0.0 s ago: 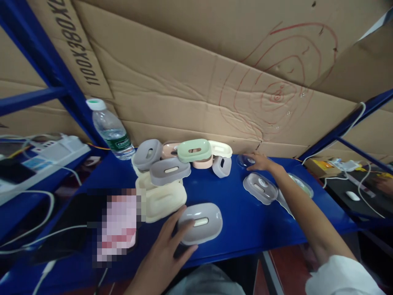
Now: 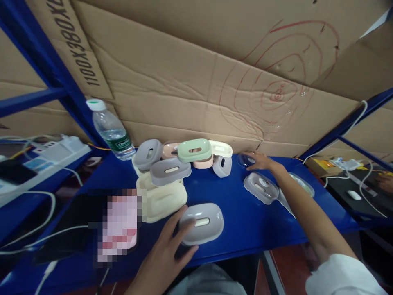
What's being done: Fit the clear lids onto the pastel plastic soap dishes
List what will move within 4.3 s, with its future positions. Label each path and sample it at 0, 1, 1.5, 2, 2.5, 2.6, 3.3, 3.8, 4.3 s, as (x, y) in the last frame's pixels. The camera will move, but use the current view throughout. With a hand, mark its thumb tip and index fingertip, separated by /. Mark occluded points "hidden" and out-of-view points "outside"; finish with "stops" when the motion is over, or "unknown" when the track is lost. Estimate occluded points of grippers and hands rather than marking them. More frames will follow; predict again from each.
gray slotted soap dish insert: (202, 223) (200, 234) (229, 187) stops
clear plastic lid: (247, 160) (201, 231) (230, 185) stops
gray slotted soap dish insert: (170, 170) (170, 170) (170, 170) (170, 170) (170, 170) (170, 170) (178, 174) (203, 211) (193, 198)
cream soap dish base: (164, 202) (164, 202) (164, 202) (164, 202) (194, 223) (194, 223) (193, 224) (193, 228) (193, 228)
clear plastic lid: (270, 166) (270, 166) (270, 166) (253, 190) (229, 223) (229, 219) (242, 208) stops
left hand: (190, 242)/(196, 222) (191, 248)/(192, 216) (190, 242)/(194, 217) (187, 236)/(192, 218) (188, 241)/(198, 231) (188, 239)/(195, 229) (185, 242)/(192, 228) (189, 239)/(187, 214) (184, 227)/(178, 204)
right hand: (248, 169)/(243, 154) (202, 257)/(196, 224) (258, 177)/(255, 165) unknown

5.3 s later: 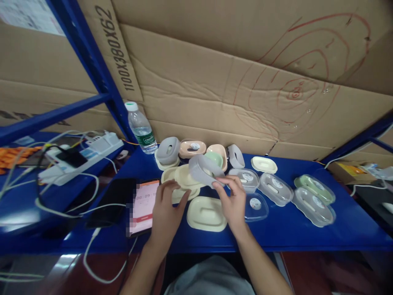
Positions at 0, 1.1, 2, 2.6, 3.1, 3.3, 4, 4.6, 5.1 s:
gray slotted soap dish insert: (206, 170) (211, 208) (209, 212) (209, 216) (208, 216) (210, 219) (287, 165) (284, 165) (286, 167)
clear plastic lid: (254, 206) (254, 206) (244, 209) (211, 213) (210, 213) (213, 216) (287, 163) (284, 163) (287, 165)
green slotted soap dish insert: (213, 159) (213, 159) (213, 159) (213, 159) (213, 159) (213, 159) (213, 159) (213, 159) (207, 186)
cream soap dish base: (185, 176) (183, 167) (180, 171) stops
left hand: (188, 191)/(181, 188) (183, 185)/(186, 174) (200, 226)/(202, 220) (202, 231)/(200, 202) (204, 233)/(199, 203) (204, 236)/(200, 205) (200, 225)/(204, 212) (209, 208)/(215, 189) (205, 206)/(210, 201)
right hand: (217, 184)/(217, 182) (215, 226)/(209, 216) (251, 223)/(251, 205) (222, 233)/(215, 216) (222, 235)/(209, 223) (221, 238)/(213, 219) (286, 168)/(293, 158) (281, 170)/(289, 161) (266, 165)/(265, 166)

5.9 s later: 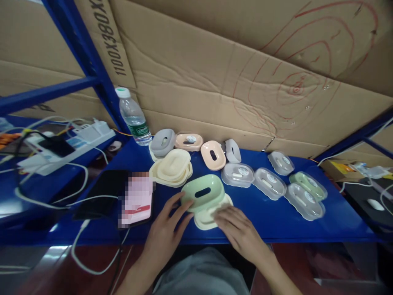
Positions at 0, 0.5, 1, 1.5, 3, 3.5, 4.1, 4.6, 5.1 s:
green slotted soap dish insert: (203, 193) (214, 206) (215, 202) (214, 202) (215, 202) (215, 202) (211, 202) stops
clear plastic lid: hidden hidden hidden hidden hidden (241, 151) (211, 199) stops
cream soap dish base: (174, 163) (174, 163) (174, 163) (185, 168) (183, 171) stops
left hand: (188, 216)/(192, 203) (205, 227)/(208, 214) (193, 211)/(195, 195) (183, 180)/(182, 177) (201, 217)/(204, 205) (200, 215)/(204, 205) (199, 214)/(203, 196) (199, 213)/(202, 199) (197, 214)/(201, 199)
right hand: (225, 228)/(212, 219) (226, 222)/(222, 204) (226, 218)/(219, 202) (227, 216)/(223, 198) (222, 157)/(219, 143) (243, 163)/(243, 148) (224, 219)/(218, 199) (221, 220)/(214, 204) (229, 214)/(225, 195)

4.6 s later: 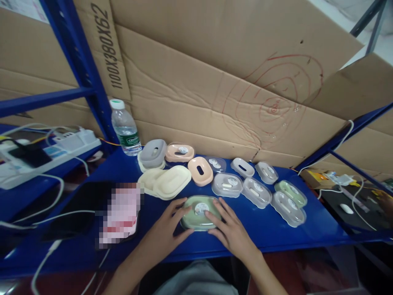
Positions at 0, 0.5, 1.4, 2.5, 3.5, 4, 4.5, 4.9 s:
green slotted soap dish insert: (200, 213) (201, 214) (200, 212) (226, 228) (242, 167) stops
clear plastic lid: (201, 210) (201, 210) (201, 209) (228, 226) (243, 165) stops
gray slotted soap dish insert: (243, 167) (243, 167) (228, 204) (216, 207) (196, 216) (179, 218) (191, 212) (200, 218)
cream soap dish base: (173, 181) (173, 181) (173, 181) (173, 181) (173, 181) (173, 181) (193, 234) (201, 237)
left hand: (188, 225)/(191, 210) (186, 227)/(190, 210) (192, 229)/(195, 207) (202, 226)/(203, 209) (185, 231)/(190, 216) (162, 240)/(168, 225) (179, 234)/(187, 221) (189, 236)/(195, 223)
right hand: (211, 232)/(204, 214) (219, 224)/(215, 204) (231, 223)/(227, 212) (233, 225)/(231, 208) (242, 170)/(241, 159) (187, 185)/(179, 177) (202, 244)/(197, 237) (213, 234)/(209, 216)

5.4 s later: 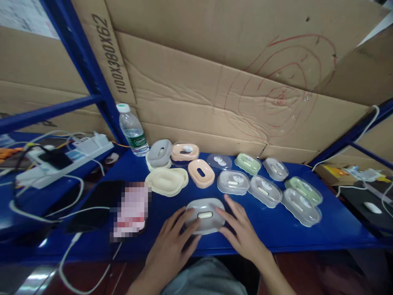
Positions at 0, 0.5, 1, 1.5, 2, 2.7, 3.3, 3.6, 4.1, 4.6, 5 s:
gray slotted soap dish insert: (205, 216) (205, 218) (205, 217) (205, 223) (207, 220) (210, 216) (217, 208) (261, 169) stops
clear plastic lid: (219, 161) (217, 162) (207, 213) (206, 220) (209, 217) (210, 213) (218, 204) (261, 166) stops
cream soap dish base: (165, 180) (165, 180) (165, 180) (165, 180) (165, 180) (165, 180) (165, 180) (165, 180) (165, 180) (164, 181) (194, 210)
clear plastic lid: hidden hidden (224, 161) (224, 161) (224, 161) (224, 161) (224, 161) (224, 161) (221, 161) (222, 200) (226, 202)
left hand: (196, 234)/(201, 221) (194, 236)/(201, 222) (190, 235)/(190, 208) (191, 235)/(189, 208) (193, 232)/(197, 210) (194, 230)/(199, 209) (193, 230)/(194, 207) (193, 231)/(197, 210) (193, 232)/(199, 214) (174, 201)/(178, 185) (193, 229)/(207, 215)
right hand: (222, 227)/(215, 209) (216, 161)/(217, 152) (218, 232)/(212, 207) (208, 242)/(203, 218) (211, 250)/(208, 218) (213, 242)/(210, 213) (227, 224)/(225, 202) (258, 175)/(264, 163) (221, 168)/(220, 155) (220, 208)/(223, 179) (214, 196)/(209, 183)

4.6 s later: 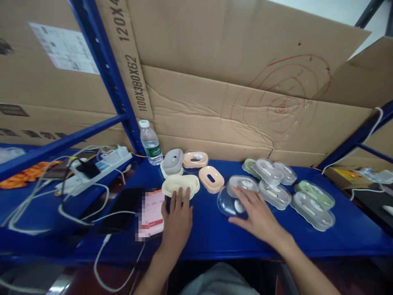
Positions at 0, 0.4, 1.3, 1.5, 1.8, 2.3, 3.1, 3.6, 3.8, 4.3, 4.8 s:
peach slotted soap dish insert: (211, 179) (211, 179) (206, 210) (208, 211) (208, 213) (216, 219) (216, 221) (218, 226) (209, 208) (218, 179) (228, 167)
cream soap dish base: (179, 186) (207, 213) (209, 225) (212, 227) (210, 229) (219, 236) hidden hidden hidden hidden hidden
clear plastic lid: (233, 203) (237, 205) (244, 208) (244, 208) (244, 208) (249, 206) (218, 218) (220, 224) (210, 204) (219, 176) (229, 165)
cream soap dish base: (193, 181) (193, 181) (193, 181) (193, 181) (193, 181) (193, 181) (193, 181) (193, 181) (193, 181) (193, 181) (203, 191)
left hand: (188, 205)/(191, 190) (207, 231)/(220, 217) (199, 225)/(200, 213) (201, 225)/(200, 212) (200, 228)/(202, 216) (202, 233)/(200, 208) (203, 236)/(202, 208) (205, 242)/(205, 212) (199, 226)/(197, 209) (210, 189)/(209, 179) (203, 205)/(211, 191)
right hand: (232, 210)/(233, 183) (225, 200)/(220, 187) (219, 224)/(211, 216) (222, 225)/(213, 216) (221, 230)/(212, 220) (262, 224)/(257, 208) (227, 236)/(218, 219) (227, 240)/(219, 224) (229, 218)/(224, 202) (243, 229)/(239, 220) (241, 231)/(238, 221)

